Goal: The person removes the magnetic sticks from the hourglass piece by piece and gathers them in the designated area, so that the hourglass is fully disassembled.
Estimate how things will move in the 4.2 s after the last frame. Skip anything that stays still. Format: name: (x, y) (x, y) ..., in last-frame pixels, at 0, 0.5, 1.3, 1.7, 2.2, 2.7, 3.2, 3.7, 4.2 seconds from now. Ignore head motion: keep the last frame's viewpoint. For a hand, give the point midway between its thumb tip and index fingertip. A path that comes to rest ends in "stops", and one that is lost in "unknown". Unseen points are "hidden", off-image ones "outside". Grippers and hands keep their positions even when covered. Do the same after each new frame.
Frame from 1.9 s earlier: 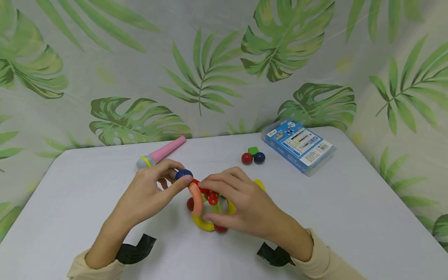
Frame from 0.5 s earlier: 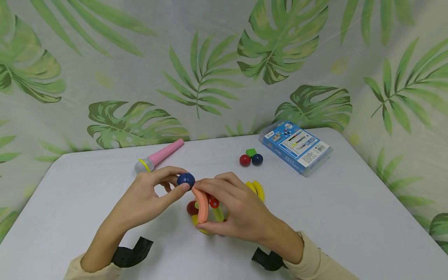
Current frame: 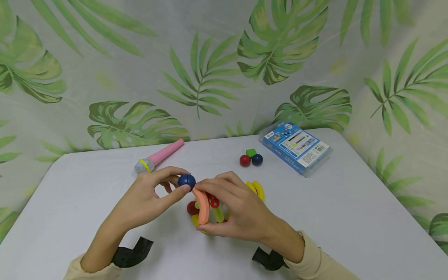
peach curved magnetic stick: (204, 205) (206, 206) (237, 179) (161, 170) (161, 170) (161, 170) (161, 170) (161, 170) (160, 179)
dark blue magnetic ball: (186, 182) (187, 183) (186, 183) (187, 182) (187, 182) (185, 185) (158, 188) (136, 194) (136, 193)
left hand: (193, 184) (194, 184) (193, 184) (194, 184) (193, 184) (191, 188) (167, 190) (146, 196) (145, 196)
right hand: (200, 208) (201, 208) (233, 183) (238, 178) (237, 181) (235, 181) (206, 170) (176, 169) (172, 178)

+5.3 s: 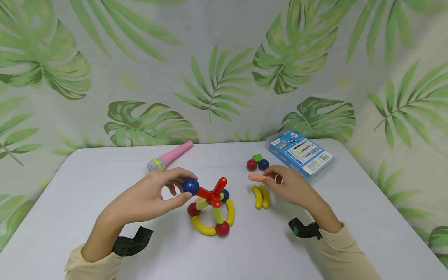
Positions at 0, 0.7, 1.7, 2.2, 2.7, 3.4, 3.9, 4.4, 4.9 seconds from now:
peach curved magnetic stick: (260, 178) (275, 186) (273, 194) stops
dark blue magnetic ball: (190, 187) (200, 176) (204, 174) (211, 172) (225, 180) (236, 180) (274, 155) (276, 165) (277, 165)
red magnetic stick: (220, 186) (220, 186) (220, 186) (233, 185) (245, 196) stops
red magnetic stick: (204, 193) (210, 187) (214, 186) (220, 184) (228, 192) (227, 193) (228, 193) (228, 192) (223, 192)
magnetic hourglass structure with ring base: (213, 215) (213, 215) (213, 215) (225, 211) (229, 219) stops
left hand: (197, 190) (206, 179) (208, 175) (222, 181) (230, 192) (231, 193) (233, 195) (232, 194) (234, 199)
right hand: (265, 179) (282, 190) (269, 180) (237, 184) (229, 189) (238, 182) (275, 156) (277, 164) (281, 160)

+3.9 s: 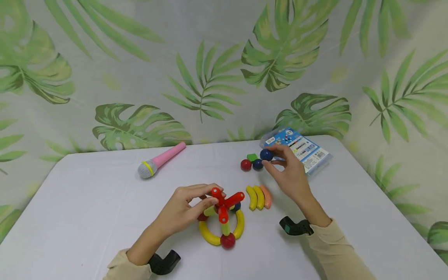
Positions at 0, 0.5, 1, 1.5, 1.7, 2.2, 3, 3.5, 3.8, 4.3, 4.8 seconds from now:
dark blue magnetic ball: (267, 155) (270, 164) stops
red magnetic stick: (235, 199) (235, 199) (235, 199) (235, 199) (235, 199) (234, 197) (260, 210) (258, 230) (255, 229) (252, 229) (250, 228)
left hand: (224, 197) (223, 196) (225, 202) (226, 205) (226, 205) (226, 204) (219, 205) stops
right hand: (268, 155) (272, 163) (276, 159) (275, 156) (266, 164) (234, 201) (259, 211) (260, 225) (257, 223) stops

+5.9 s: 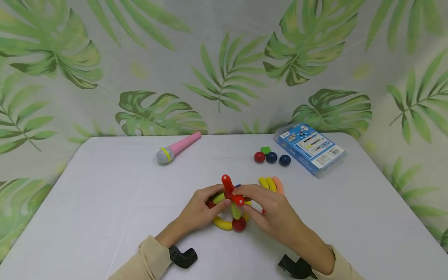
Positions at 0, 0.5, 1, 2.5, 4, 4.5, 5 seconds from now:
red magnetic stick: (238, 200) (251, 189) (276, 193) (273, 218) stops
red magnetic stick: (227, 183) (227, 183) (227, 183) (227, 183) (236, 185) (249, 185) (276, 201)
right hand: (239, 201) (252, 190) (277, 188) (248, 182) (237, 185) (251, 182) (275, 196)

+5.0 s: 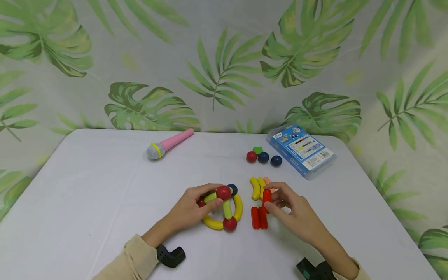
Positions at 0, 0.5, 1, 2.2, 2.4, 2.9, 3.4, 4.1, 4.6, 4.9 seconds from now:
red magnetic stick: (267, 201) (271, 216) (270, 218) hidden hidden hidden hidden (271, 216) stops
red magnetic ball: (223, 193) (223, 193) (223, 193) (223, 194) (224, 195) (225, 196) (225, 193) (270, 157) (288, 161) (287, 163)
right hand: (266, 196) (270, 211) (269, 210) (221, 196) (221, 197) (223, 197) (225, 194) (271, 157) (288, 161) (288, 163)

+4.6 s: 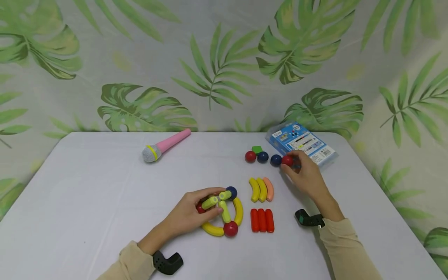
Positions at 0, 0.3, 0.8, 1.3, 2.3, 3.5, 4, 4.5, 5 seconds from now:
light green magnetic stick: (225, 195) (225, 195) (225, 195) (225, 195) (230, 196) (282, 209) (277, 221) stops
right hand: (288, 160) (288, 162) (289, 160) (255, 174) (229, 201) (279, 209) (277, 216) (275, 221) (274, 209)

